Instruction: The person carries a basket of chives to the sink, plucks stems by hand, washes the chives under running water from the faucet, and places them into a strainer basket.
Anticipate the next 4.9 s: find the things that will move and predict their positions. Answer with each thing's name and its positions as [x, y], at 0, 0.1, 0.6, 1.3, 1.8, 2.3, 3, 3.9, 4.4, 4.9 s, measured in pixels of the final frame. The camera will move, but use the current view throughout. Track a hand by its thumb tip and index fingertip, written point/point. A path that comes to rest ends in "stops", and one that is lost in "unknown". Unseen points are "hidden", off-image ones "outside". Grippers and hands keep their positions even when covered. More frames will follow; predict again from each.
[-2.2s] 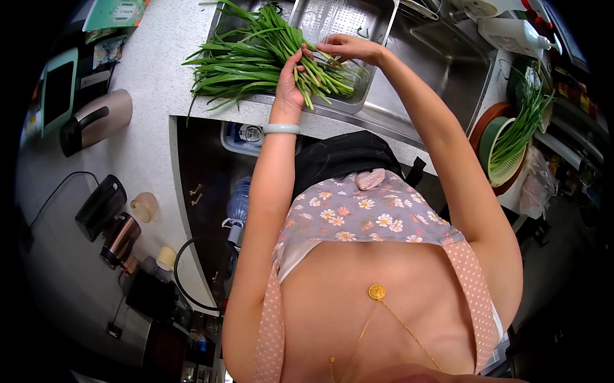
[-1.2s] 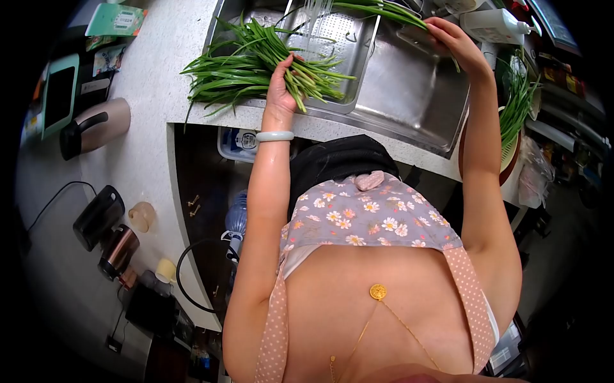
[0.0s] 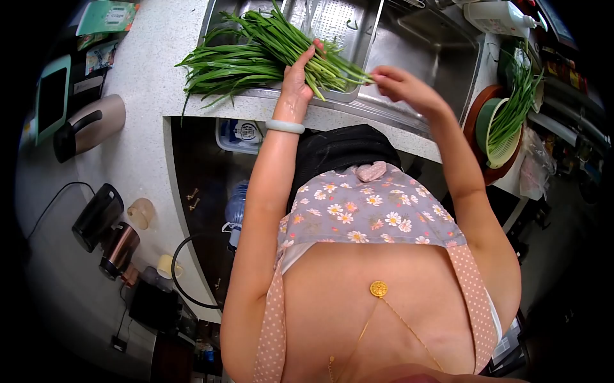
bunch of green chives: [288, 44] [284, 43] [278, 42] [283, 41] [284, 46] [286, 46] [296, 27] [285, 27] [292, 30] [291, 26]
loose chive stalk: [341, 65] [374, 50] [311, 14] [317, 9] [315, 26] hidden hidden hidden hidden hidden
left hand: [314, 49]/[315, 43] [308, 47]/[310, 43] [298, 54]/[296, 45] [305, 48]/[307, 43] [298, 54]/[306, 49] [301, 49]/[308, 47] [319, 35]/[325, 35] [297, 28]/[306, 27] [299, 30]/[310, 30] [305, 25]/[313, 27]
right hand: [376, 76]/[371, 85] [416, 67]/[406, 73] [326, 33]/[326, 29] [327, 17]/[331, 18] [333, 31]/[338, 31] outside [313, 48]/[326, 31] [318, 28]/[321, 36] [306, 37]/[311, 44] [358, 44]/[359, 44]

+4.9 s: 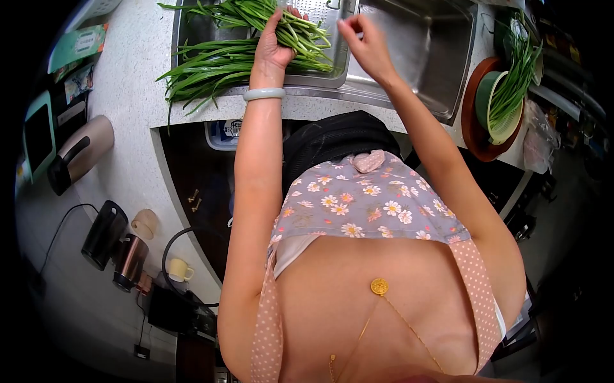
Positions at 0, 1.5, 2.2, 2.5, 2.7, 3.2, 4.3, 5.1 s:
bunch of green chives: [264, 17] [263, 14] [246, 7] outside outside [312, 11] [545, 136] [508, 93]
left hand: [278, 14]/[288, 15] [300, 20]/[297, 17] [277, 8]/[280, 2] [271, 2]/outside outside outside [288, 14]/[289, 15] [293, 33]/[295, 29]
right hand: [338, 27]/[339, 27] [289, 19]/[303, 23] [284, 5]/[279, 5] [271, 14]/outside [286, 16]/outside [344, 41]/[334, 25] [543, 182]/[547, 170] [498, 107]/[504, 116]

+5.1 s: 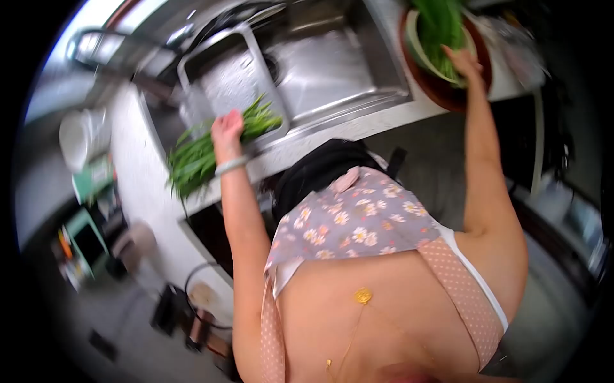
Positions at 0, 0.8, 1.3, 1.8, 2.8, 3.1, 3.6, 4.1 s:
bunch of green chives: [441, 27] [413, 12] stops
bunch of green chives: [209, 148] [219, 143] [205, 125] stops
left hand: [227, 115]/[229, 110] [208, 164]/[212, 159] [225, 135]/[232, 132] [222, 115]/[233, 109] [218, 112]/[230, 106] [214, 121]/[220, 109] [226, 123]/[226, 111] [221, 123]/[224, 119]
right hand: [441, 49]/[457, 52] [262, 124]/[241, 112] [236, 109]/[237, 104] [227, 110]/[232, 106] [237, 111]/[240, 106] [227, 89]/[229, 93] [235, 129]/[240, 132] [253, 130]/[261, 133]

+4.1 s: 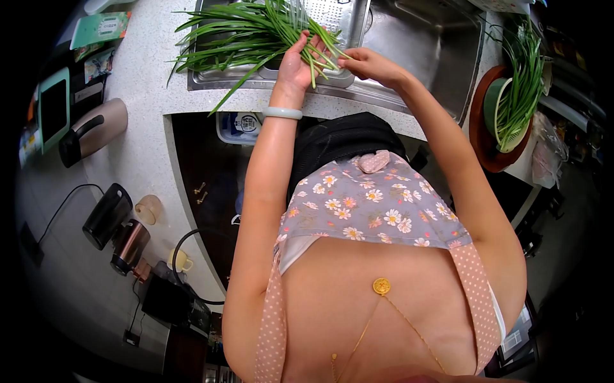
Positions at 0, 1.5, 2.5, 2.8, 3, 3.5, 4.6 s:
bunch of green chives: [269, 31] [241, 37] [260, 32] [228, 27] [233, 34] [247, 36] [274, 30]
left hand: [302, 35]/[309, 33] [255, 37]/[262, 46] [290, 25]/[294, 30] [232, 24]/[238, 20] [251, 38]/[249, 41] [267, 30]/[271, 31] [291, 15]/[295, 15]
right hand: [338, 63]/[340, 71] [318, 27]/[322, 25] [334, 26]/[321, 31] [302, 23]/[320, 17] [303, 18]/[305, 14] [315, 14]/[309, 9] [356, 45]/[353, 45]

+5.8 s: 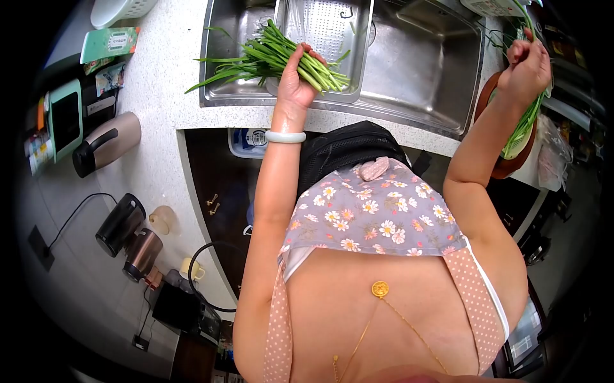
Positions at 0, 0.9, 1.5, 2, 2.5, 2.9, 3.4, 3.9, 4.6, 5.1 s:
bunch of green chives: [280, 57] [225, 49] [243, 60] [274, 55] [249, 67] [267, 66] [247, 49] [223, 62] [293, 60] [292, 66]
left hand: [300, 48]/[304, 46] [225, 42]/[228, 38] [257, 59]/[258, 58] [284, 54]/[300, 54] [251, 61]/[256, 58] [280, 60]/[286, 61] [236, 40]/[247, 36] [212, 55]/[223, 50] [313, 56]/[317, 54] [306, 63]/[308, 56]
right hand: [533, 39]/[522, 28] [320, 75]/[318, 62] [327, 41]/[332, 38] [320, 32]/[323, 29] [315, 58]/[318, 44] [332, 27]/[330, 31] [337, 48]/[339, 48] [332, 70]/[331, 67] [334, 71]/[336, 63] [349, 78]/[348, 78]

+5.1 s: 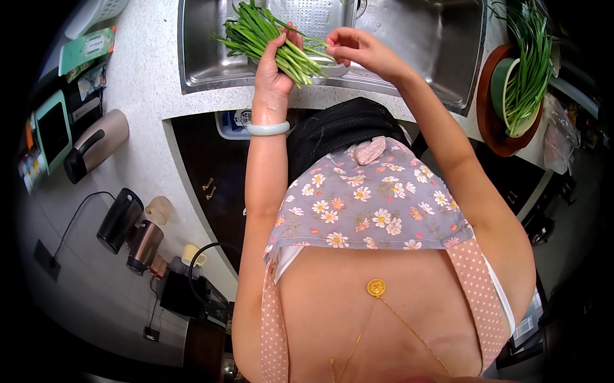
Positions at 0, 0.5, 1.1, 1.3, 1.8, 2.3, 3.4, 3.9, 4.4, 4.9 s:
bunch of green chives: [269, 42] [243, 53] [234, 65] [233, 66] [239, 61] [248, 33] [255, 42] [257, 44] [261, 39] outside
thin chive strands: hidden [295, 45] [295, 45] [291, 42] [287, 17] [314, 19] [286, 10] [289, 13] hidden hidden
left hand: [284, 37]/[286, 29] [244, 48]/[248, 44] [236, 59]/[240, 55] [237, 59]/[241, 55] [243, 52]/[247, 49] [279, 34]/[282, 26] [279, 41]/[286, 37] [274, 37]/[281, 33] [268, 34]/[287, 28] outside
right hand: [331, 49]/[331, 49] outside [319, 20]/[325, 16] [307, 48]/[310, 38] [320, 7]/[320, 17] [350, 14]/[351, 23] outside [309, 6]/[304, 12] [288, 37]/[285, 28] outside

